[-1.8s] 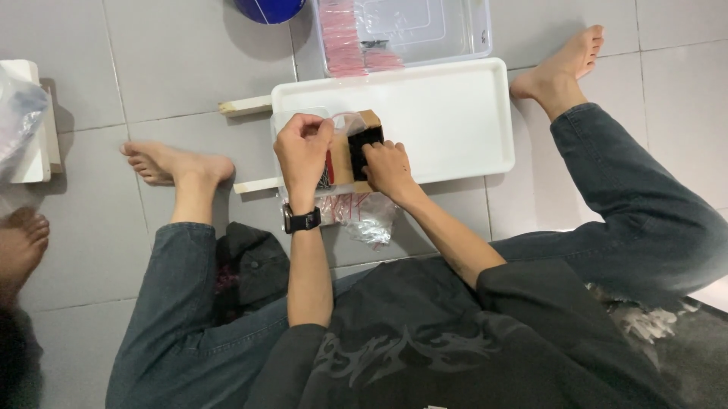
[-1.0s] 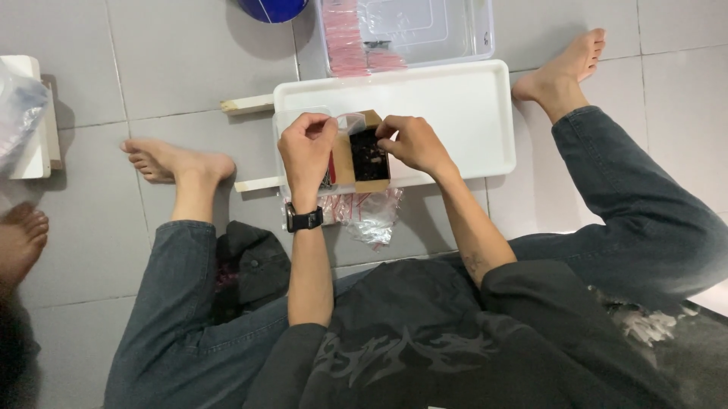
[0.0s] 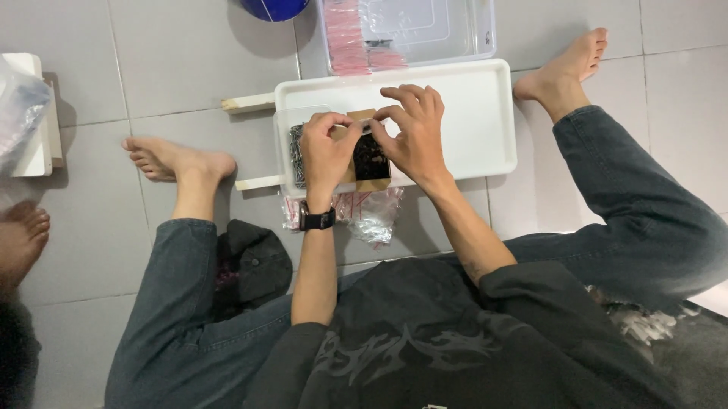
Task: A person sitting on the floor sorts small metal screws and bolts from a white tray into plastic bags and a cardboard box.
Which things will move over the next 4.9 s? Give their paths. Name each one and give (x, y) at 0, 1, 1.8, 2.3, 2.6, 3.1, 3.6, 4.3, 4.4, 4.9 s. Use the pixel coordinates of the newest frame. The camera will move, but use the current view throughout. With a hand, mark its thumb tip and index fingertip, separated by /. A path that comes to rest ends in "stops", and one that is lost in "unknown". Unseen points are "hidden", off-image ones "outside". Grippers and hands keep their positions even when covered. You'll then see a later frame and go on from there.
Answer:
small clear zip bag: (364, 128) (357, 116) (342, 114) (365, 114) (367, 120) (365, 125) (361, 127) (357, 106) (357, 106) (363, 103)
small black screw: hidden hidden hidden (385, 112) (380, 119) (370, 122) hidden hidden hidden hidden
left hand: (359, 127)/(356, 126) (335, 117)/(338, 113) (323, 114)/(326, 119) (350, 125)/(352, 123) (358, 127)/(357, 127) (360, 124)/(360, 125) (329, 116)/(333, 121) (370, 136)/(363, 115) (370, 139)/(363, 116) (374, 134)/(364, 114)
right hand: (370, 118)/(378, 120) (382, 138)/(382, 131) (382, 155)/(380, 150) (393, 116)/(395, 113) (387, 123)/(387, 121) (373, 120)/(369, 114) (388, 141)/(379, 95) (383, 120)/(379, 106) (381, 122)/(381, 100) (382, 126)/(379, 107)

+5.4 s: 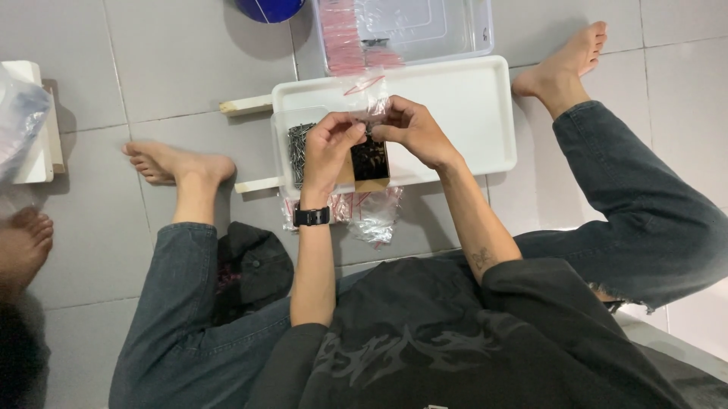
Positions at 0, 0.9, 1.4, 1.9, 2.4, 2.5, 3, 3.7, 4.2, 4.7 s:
left hand: (363, 126)/(359, 116) (366, 133)/(357, 116) (365, 128)/(361, 114) (362, 124)/(361, 115) (366, 132)/(361, 116) (365, 130)/(362, 115) (366, 126)/(360, 114) (371, 136)/(365, 120) (377, 139)/(371, 120) (370, 129)/(366, 119)

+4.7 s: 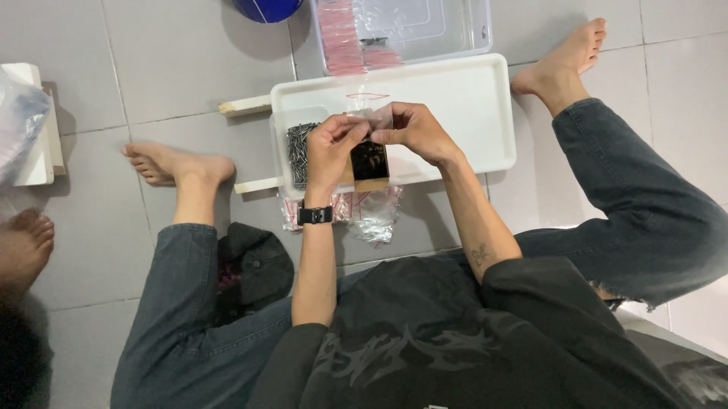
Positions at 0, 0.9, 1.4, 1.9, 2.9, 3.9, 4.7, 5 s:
small clear zip bag: (369, 115) (369, 129) (370, 131) (374, 132) (376, 125) (368, 36) stops
left hand: (367, 129)/(363, 119) (361, 117)/(361, 110) (364, 119)/(364, 114) (371, 124)/(370, 123) (366, 116)/(367, 114) (314, 99)/(299, 78) (318, 113)/(311, 98) (320, 128)/(319, 112)
right hand: (371, 141)/(375, 125) (369, 122)/(368, 116) (362, 121)/(362, 117) (374, 130)/(372, 126) (385, 127)/(383, 111) (376, 30)/(374, 29) (384, 181)/(384, 180) (355, 203)/(362, 186)

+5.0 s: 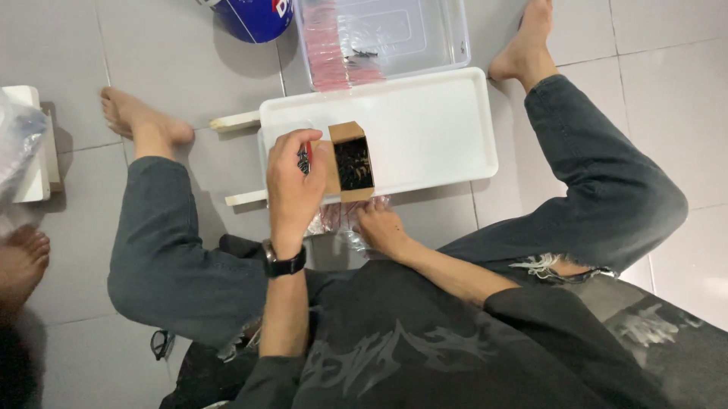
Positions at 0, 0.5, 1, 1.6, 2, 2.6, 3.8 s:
small clear zip bag: hidden hidden (377, 184) (355, 152) (344, 144) (341, 147) (351, 144)
left hand: (322, 146)/(321, 132) (242, 114)/(238, 102) (367, 147)/(377, 152) (332, 154)/(335, 117) (339, 152)/(337, 124) (334, 152)/(338, 130) (341, 144)/(342, 139)
right hand: (359, 227)/(365, 210) (369, 224)/(368, 213) (392, 191)/(393, 193) (370, 123)/(374, 110) (342, 145)/(348, 146) (348, 150)/(354, 153) (364, 147)/(356, 145)

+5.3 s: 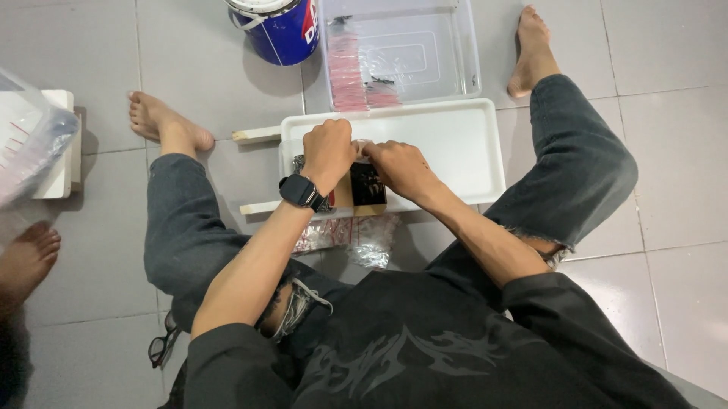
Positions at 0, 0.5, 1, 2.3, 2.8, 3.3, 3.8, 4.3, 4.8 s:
small clear zip bag: (359, 150) (353, 153) (359, 151) hidden (350, 133) (350, 131) (356, 137) (358, 144) (355, 137)
left hand: (352, 143)/(342, 146) (345, 146)/(341, 148) (346, 148)/(345, 147) (348, 145)/(345, 146) (336, 131)/(333, 134) (339, 121)/(332, 123) (345, 128)/(341, 123) (344, 131)/(340, 130) (336, 126)/(331, 133)
right hand: (378, 157)/(368, 152) (361, 163)/(362, 168) (378, 163)/(365, 160) (364, 176)/(361, 170) (356, 147)/(359, 130) (375, 196)/(371, 180) (375, 193)/(366, 183) (377, 193)/(370, 185) (377, 166)/(380, 164)

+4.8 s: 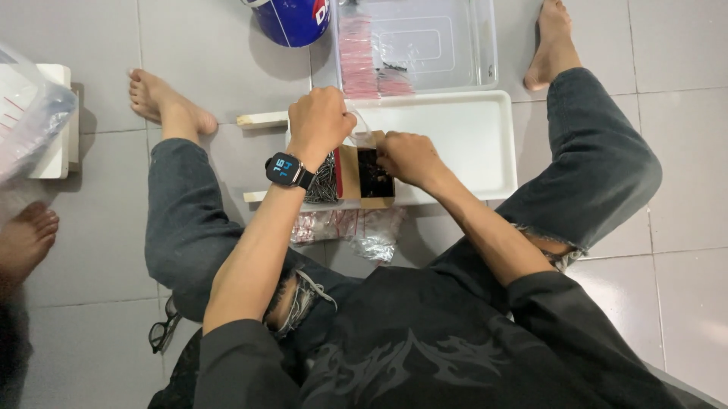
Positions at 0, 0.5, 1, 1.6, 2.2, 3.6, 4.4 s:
left hand: (342, 117)/(337, 124) (341, 113)/(336, 122) (350, 121)/(344, 125) (351, 121)/(342, 127) (352, 126)/(343, 128) (355, 134)/(347, 136) (351, 126)/(342, 138)
right hand: (383, 159)/(386, 158) (382, 125)/(379, 121) (376, 131)/(374, 128) (380, 143)/(368, 130) (388, 140)/(380, 139) (388, 139)/(377, 135) (384, 135)/(378, 135)

